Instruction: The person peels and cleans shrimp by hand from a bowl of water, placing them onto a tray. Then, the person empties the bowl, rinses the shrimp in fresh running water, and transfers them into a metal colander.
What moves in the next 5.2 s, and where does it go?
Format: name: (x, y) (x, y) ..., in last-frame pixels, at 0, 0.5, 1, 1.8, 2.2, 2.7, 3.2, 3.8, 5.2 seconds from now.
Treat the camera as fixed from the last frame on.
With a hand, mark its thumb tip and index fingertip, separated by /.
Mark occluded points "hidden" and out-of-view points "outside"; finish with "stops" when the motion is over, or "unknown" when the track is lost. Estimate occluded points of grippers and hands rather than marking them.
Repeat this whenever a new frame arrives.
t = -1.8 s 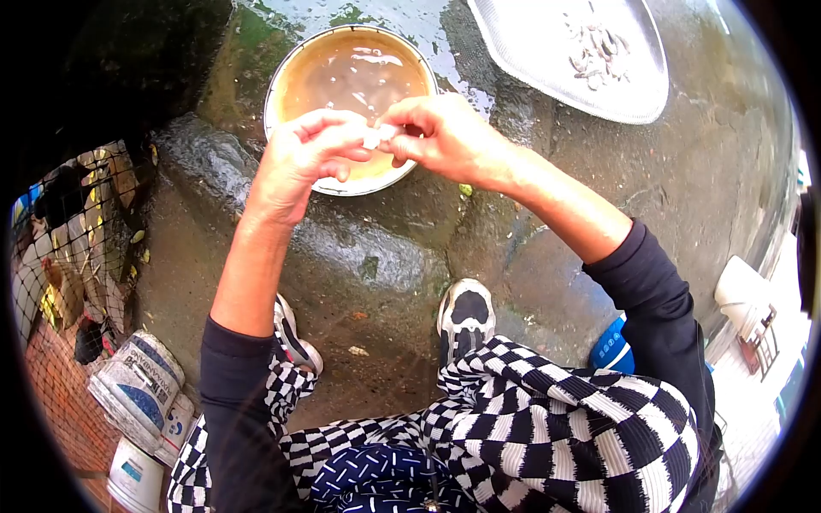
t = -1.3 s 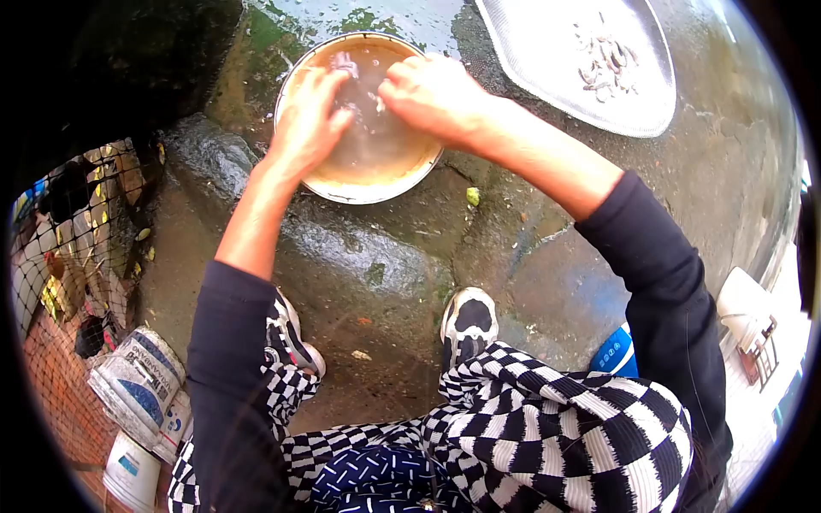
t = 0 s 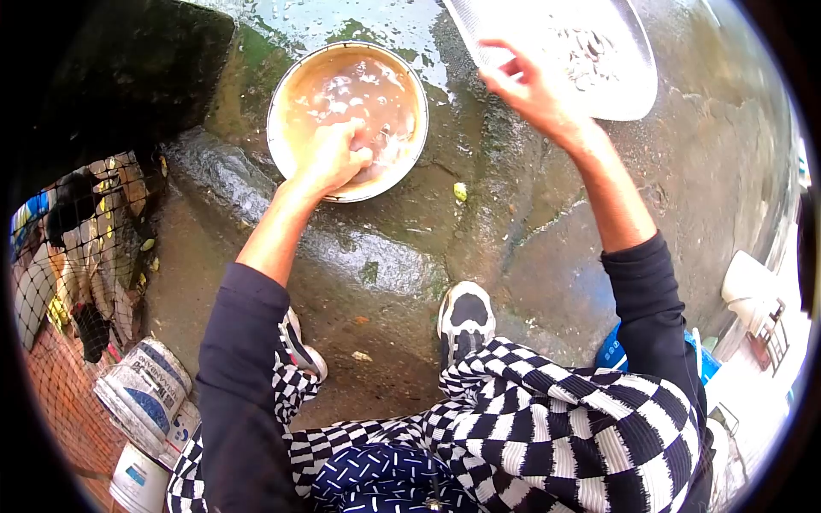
small pale shrimp: hidden (359, 148) (379, 142) (385, 103) (345, 117) (369, 96) (488, 10) hidden hidden
small pale shrimp: hidden hidden hidden hidden hidden (310, 113) (299, 124) (362, 135) (395, 124)
left hand: (366, 152)/(365, 136) (369, 157)/(371, 137) (370, 149)/(373, 130) (326, 110)/(321, 86) (329, 124)/(339, 107) (319, 120)/(320, 100) (321, 128)/(329, 118) (373, 155)/(371, 146) (383, 118)/(377, 73)
right hand: (486, 73)/(481, 46) (371, 147)/(364, 137) (385, 137)/(386, 139) (393, 114)/(379, 110) (373, 141)/(377, 138) (377, 106)/(363, 98) (496, 16)/(498, 9) (373, 141)/(369, 132) (402, 135)/(382, 131)

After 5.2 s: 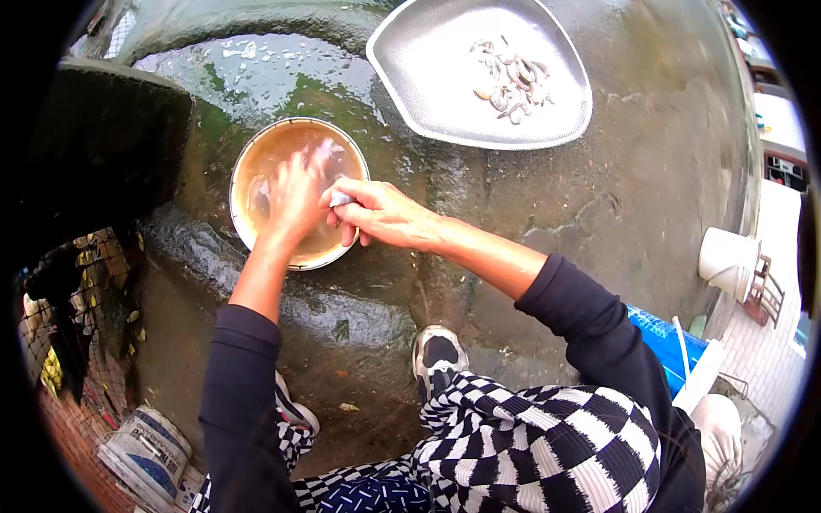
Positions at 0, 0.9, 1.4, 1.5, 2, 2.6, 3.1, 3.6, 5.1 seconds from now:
small pale shrimp: hidden (289, 202) (300, 210) (304, 210) (313, 218) (313, 223) (318, 219) (321, 222) (303, 141)
left hand: (331, 188)/(321, 146) (289, 201)/(292, 188) (308, 218)/(305, 196) (307, 220)/(303, 198) (300, 224)/(300, 211) (296, 226)/(294, 218) (306, 233)/(306, 221) (304, 231)/(306, 225) (182, 187)/(167, 174)
right hand: (345, 209)/(329, 206) (388, 136)/(379, 109) (312, 206)/(312, 202) (311, 208)/(312, 203) (316, 222)/(315, 216) (321, 220)/(319, 216) (325, 220)/(323, 215) (330, 224)/(326, 215) (310, 141)/(309, 128)

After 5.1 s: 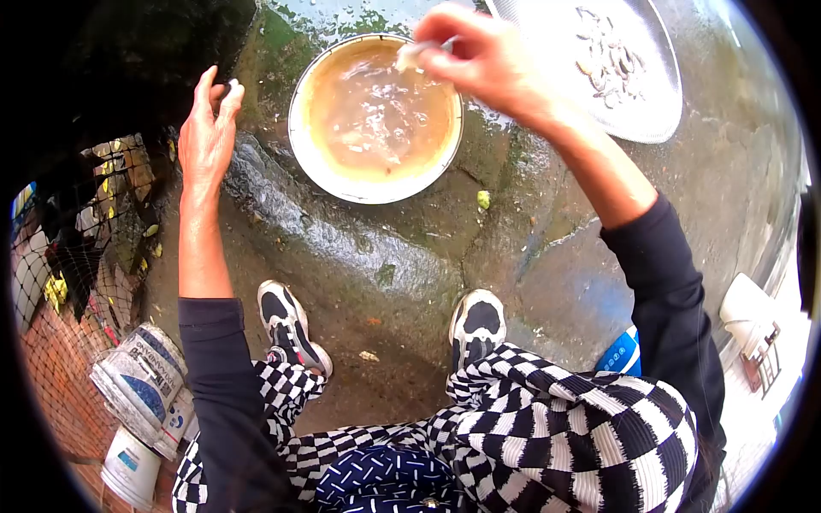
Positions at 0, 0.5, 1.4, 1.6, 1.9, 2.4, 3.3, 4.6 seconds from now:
small pale shrimp: hidden hidden (363, 126) (376, 133) (383, 134) (385, 135) (378, 99) hidden
left hand: (235, 88)/(217, 72) (365, 146)/(378, 129) (353, 130)/(361, 112) (367, 143)/(369, 119) (374, 141)/(375, 127) (346, 141)/(362, 129) (359, 111)/(359, 101) (402, 157)/(396, 143)
right hand: (421, 56)/(420, 43) (484, 79)/(476, 51) (372, 144)/(362, 127) (390, 145)/(378, 137) (394, 143)/(386, 133) (402, 143)/(394, 135) (411, 116)/(400, 112) (423, 156)/(413, 153)

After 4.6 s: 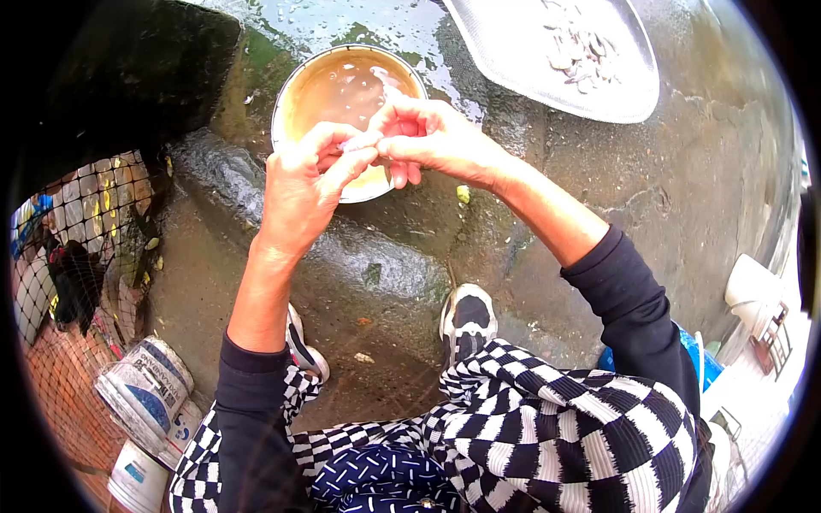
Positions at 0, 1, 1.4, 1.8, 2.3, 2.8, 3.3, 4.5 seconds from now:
small pale shrimp: (363, 142) (376, 151) (447, 67) hidden hidden hidden hidden hidden
left hand: (364, 150)/(360, 139) (342, 111)/(333, 86) (356, 125)/(353, 118) (336, 119)/(344, 114) (352, 124)/(372, 118) (356, 137)/(381, 137) (353, 147)/(359, 137) (349, 142)/(349, 142)
right hand: (383, 148)/(376, 147) (393, 144)/(388, 142) (469, 65)/(463, 63) (551, 55)/(551, 28) (387, 151)/(377, 134) (382, 163)/(382, 149) (384, 155)/(384, 142) (383, 150)/(388, 139)

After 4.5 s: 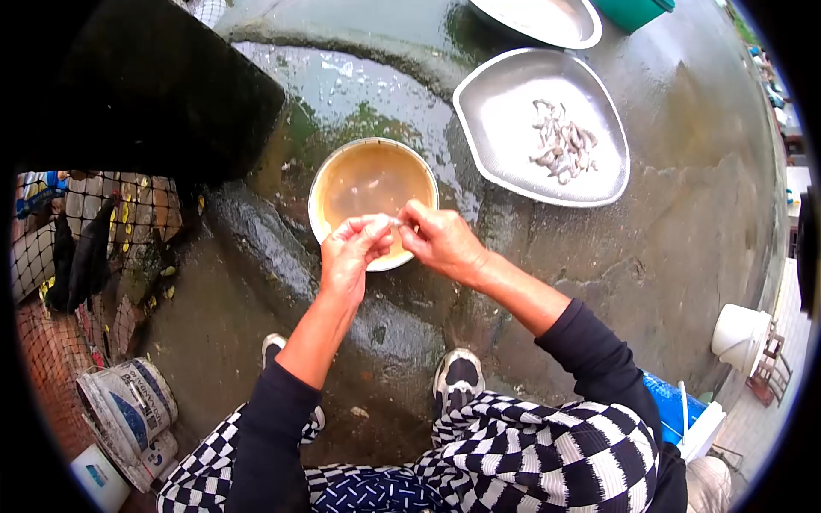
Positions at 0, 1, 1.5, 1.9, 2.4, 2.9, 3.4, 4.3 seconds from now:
small pale shrimp: (393, 223) (399, 216) (386, 184) (431, 160) (493, 129) hidden hidden hidden
small pale shrimp: hidden hidden hidden (345, 220) (363, 210) (391, 231) (399, 220) (424, 228)
left hand: (380, 221)/(378, 220) (380, 231)/(376, 225) (378, 220)/(383, 200) (349, 196)/(357, 189) (348, 208)/(361, 192) (380, 220)/(391, 209) (378, 205)/(374, 190) (379, 201)/(381, 205)
right hand: (405, 230)/(409, 222) (409, 215)/(407, 215) (394, 187)/(395, 179) (390, 206)/(388, 199) (501, 138)/(500, 129) (401, 244)/(396, 227) (399, 228)/(400, 220) (418, 211)/(411, 215)

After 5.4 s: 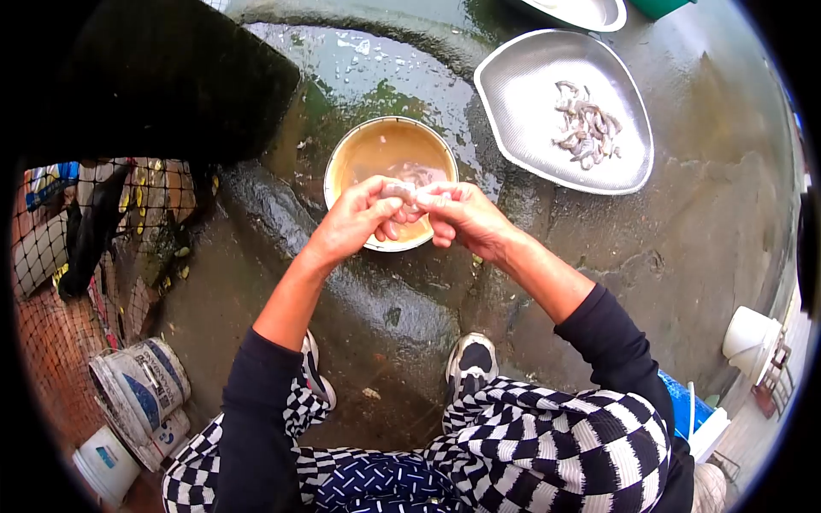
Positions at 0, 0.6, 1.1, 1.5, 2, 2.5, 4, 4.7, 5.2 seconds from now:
small pale shrimp: hidden hidden (445, 201) (448, 201) (461, 190) hidden hidden hidden hidden
small pale shrimp: (400, 192) (396, 199) (410, 207) (414, 204) (428, 196) (532, 117) hidden hidden hidden
small pale shrimp: hidden hidden hidden hidden hidden (384, 162) (420, 206) (416, 206) hidden
left hand: (398, 200)/(407, 195) (384, 201)/(398, 202) (407, 216)/(415, 220) (398, 218)/(399, 217) (407, 197)/(418, 167) (383, 173)/(389, 174) (412, 207)/(415, 199) (403, 208)/(410, 200) (387, 190)/(393, 169)
right hand: (422, 197)/(412, 205) (429, 200)/(426, 199) (415, 214)/(415, 209) (420, 211)/(423, 205) (439, 196)/(441, 193) (541, 123)/(541, 116) (429, 213)/(427, 201) (423, 213)/(421, 203) (412, 175)/(413, 171)

